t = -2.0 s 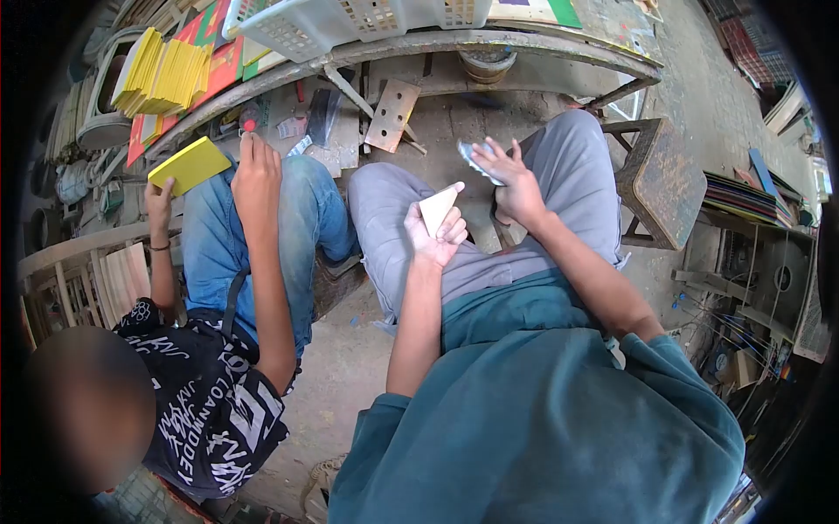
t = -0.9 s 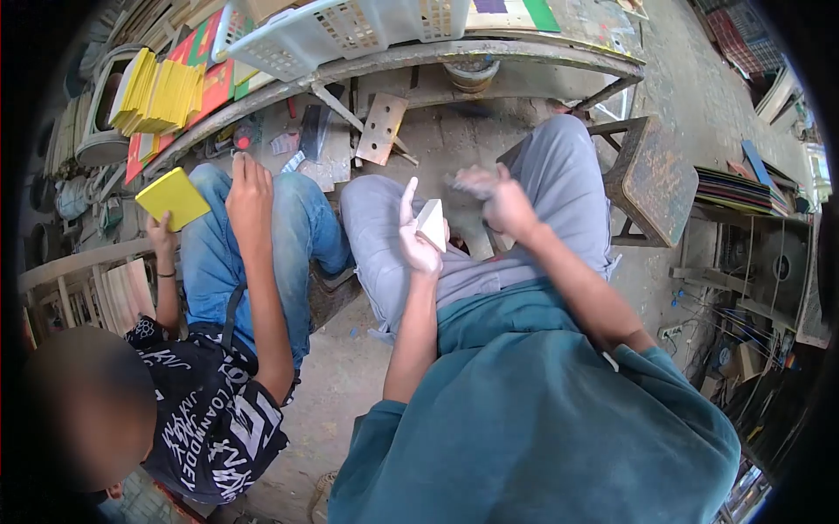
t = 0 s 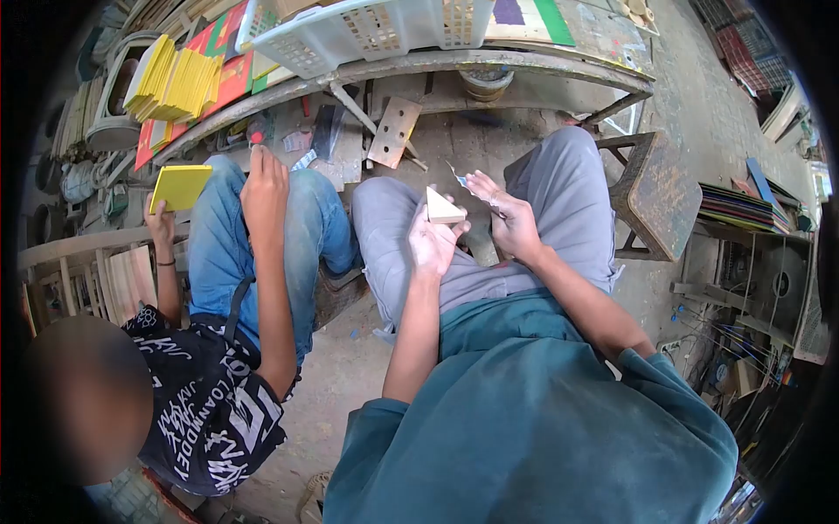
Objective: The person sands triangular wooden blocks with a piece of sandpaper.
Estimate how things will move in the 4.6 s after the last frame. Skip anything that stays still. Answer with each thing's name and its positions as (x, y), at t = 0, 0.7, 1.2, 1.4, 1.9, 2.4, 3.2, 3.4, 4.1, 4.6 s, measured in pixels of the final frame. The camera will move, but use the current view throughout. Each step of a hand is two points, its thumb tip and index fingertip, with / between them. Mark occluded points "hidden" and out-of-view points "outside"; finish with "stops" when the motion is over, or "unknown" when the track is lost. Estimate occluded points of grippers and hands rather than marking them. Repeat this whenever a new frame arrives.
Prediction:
sandpaper sheet with blue-printed backing: (472, 187) (444, 235) (481, 203) (508, 168) (483, 236) (523, 185) (536, 195) (449, 278) (528, 182) (526, 279)
pale triangular wooden block: (442, 208) (446, 211) (456, 212) (464, 214) (446, 196) (450, 226) (439, 243) (426, 240) (311, 208) (463, 231)
left hand: (420, 203)/(434, 185) (416, 205)/(447, 209) (462, 211)/(455, 190) (476, 220)/(456, 189) (432, 200)/(453, 189) (428, 225)/(429, 207) (411, 226)/(440, 223) (421, 226)/(435, 217) (271, 217)/(294, 174) (422, 210)/(453, 205)
right hand: (499, 209)/(472, 183) (476, 229)/(442, 222) (502, 213)/(475, 197) (521, 189)/(495, 167) (501, 226)/(476, 215) (543, 201)/(517, 181) (523, 141)/(440, 162) (375, 298)/(331, 277) (521, 156)/(506, 171) (509, 269)/(481, 214)

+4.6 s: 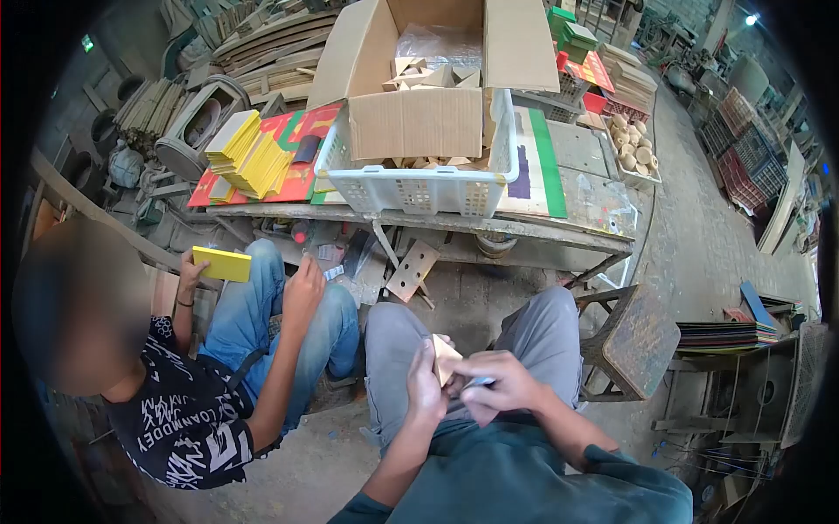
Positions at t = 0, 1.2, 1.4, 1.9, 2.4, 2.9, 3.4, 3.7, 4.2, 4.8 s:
sandpaper sheet with blue-printed backing: (480, 393) (468, 362) (498, 233) (511, 137) (541, 52) (483, 53) (494, 110) (519, 270) (492, 284) (506, 299)
pale triangular wooden block: (444, 358) (454, 316) (443, 295) (438, 194) (417, 41) (422, 59) (402, 48) hidden hidden hidden
left hand: (419, 338)/(441, 338) (435, 311)/(455, 310) (430, 273)/(453, 276) (435, 154)/(472, 160) (402, 36)/(420, 46) (427, 54)/(409, 57) (394, 55)/(381, 59) (360, 125)/(360, 124) (427, 155)/(429, 151) (442, 177)/(451, 163)
right hand: (469, 385)/(456, 345) (496, 346)/(457, 344) (505, 253)/(481, 229) (531, 152)/(489, 116) (549, 70)/(516, 37) (482, 59)/(469, 52) (497, 111)/(481, 115) (508, 268)/(507, 282) (480, 290)/(495, 288) (497, 301)/(509, 302)

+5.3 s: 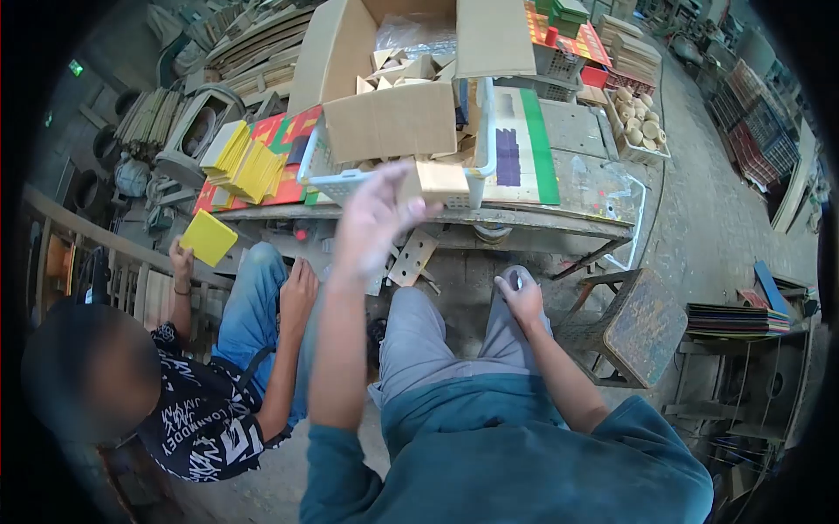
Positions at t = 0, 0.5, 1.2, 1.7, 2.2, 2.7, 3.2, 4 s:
sandpaper sheet with blue-printed backing: (514, 279) (489, 279) (409, 309) (419, 303) (435, 298) (417, 316) (416, 313) (392, 318)
tan triangular wooden block: (439, 182) (398, 276) (398, 323) (403, 319) (352, 313) (357, 324) (358, 318) (373, 335)
left hand: (421, 197)/(416, 165) (394, 291)/(396, 252) (407, 329)/(391, 298) (413, 322)/(399, 294) (352, 325)/(337, 296) (351, 344)/(336, 305) (355, 337)/(337, 301) (371, 341)/(367, 305)
right hand: (500, 279)/(513, 278) (500, 285)/(492, 258) (422, 336)/(397, 296) (429, 331)/(408, 294) (435, 312)/(429, 295) (416, 334)/(410, 313) (415, 332)/(407, 310) (406, 339)/(373, 322)

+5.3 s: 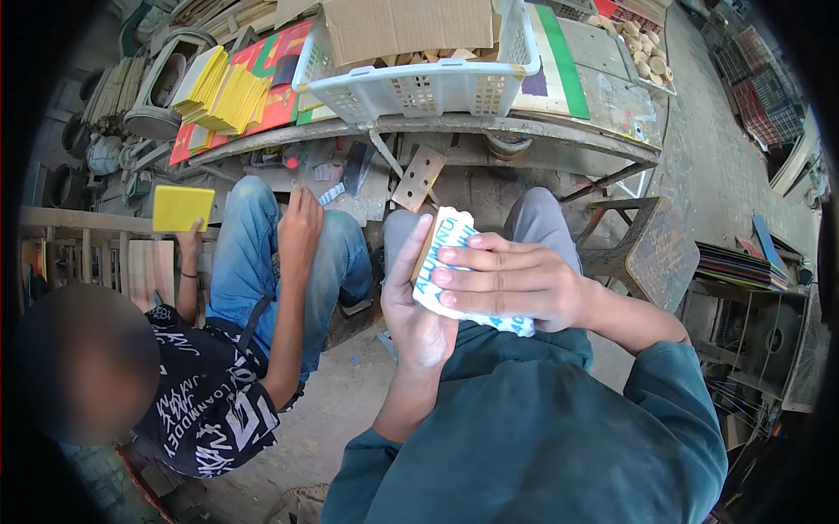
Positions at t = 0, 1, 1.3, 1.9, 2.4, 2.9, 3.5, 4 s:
sandpaper sheet with blue-printed backing: (465, 272) (522, 223) (541, 204) (513, 258) (515, 257) (543, 226) (478, 216) (472, 217)
tan triangular wooden block: (425, 249) (474, 234) (472, 230) (460, 235) (459, 239) (472, 238) (462, 239) (452, 239)
left hand: (441, 275)/(421, 220) (468, 250)/(463, 213) (466, 242)/(465, 206) (466, 249)/(454, 208) (469, 256)/(451, 210) (465, 257)/(453, 207) (487, 250)/(454, 209) (464, 243)/(445, 214)
right hand: (494, 279)/(456, 266) (537, 256)/(531, 223) (541, 236)/(519, 200) (521, 257)/(498, 233) (528, 254)/(502, 227) (544, 250)/(525, 213) (494, 262)/(480, 205) (476, 260)/(460, 214)

